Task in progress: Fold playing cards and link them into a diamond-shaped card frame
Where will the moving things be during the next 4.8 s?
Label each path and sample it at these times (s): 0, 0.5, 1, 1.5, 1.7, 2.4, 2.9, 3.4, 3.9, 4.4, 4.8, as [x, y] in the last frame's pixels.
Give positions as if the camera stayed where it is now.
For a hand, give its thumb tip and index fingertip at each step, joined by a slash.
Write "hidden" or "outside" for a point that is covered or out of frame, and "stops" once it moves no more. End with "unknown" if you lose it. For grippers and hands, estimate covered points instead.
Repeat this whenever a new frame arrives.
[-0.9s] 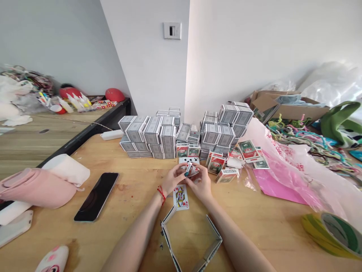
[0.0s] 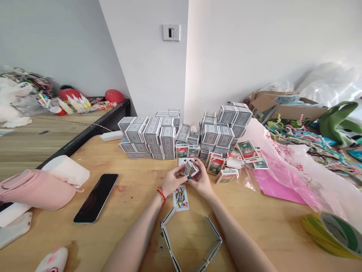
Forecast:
right hand: [189, 179]/[195, 159] [197, 173]/[193, 163] [198, 174]/[192, 163] [196, 170]/[192, 164] [196, 170]/[192, 163] [197, 170]/[192, 165] [196, 170]/[192, 165] [197, 169]/[198, 174] stops

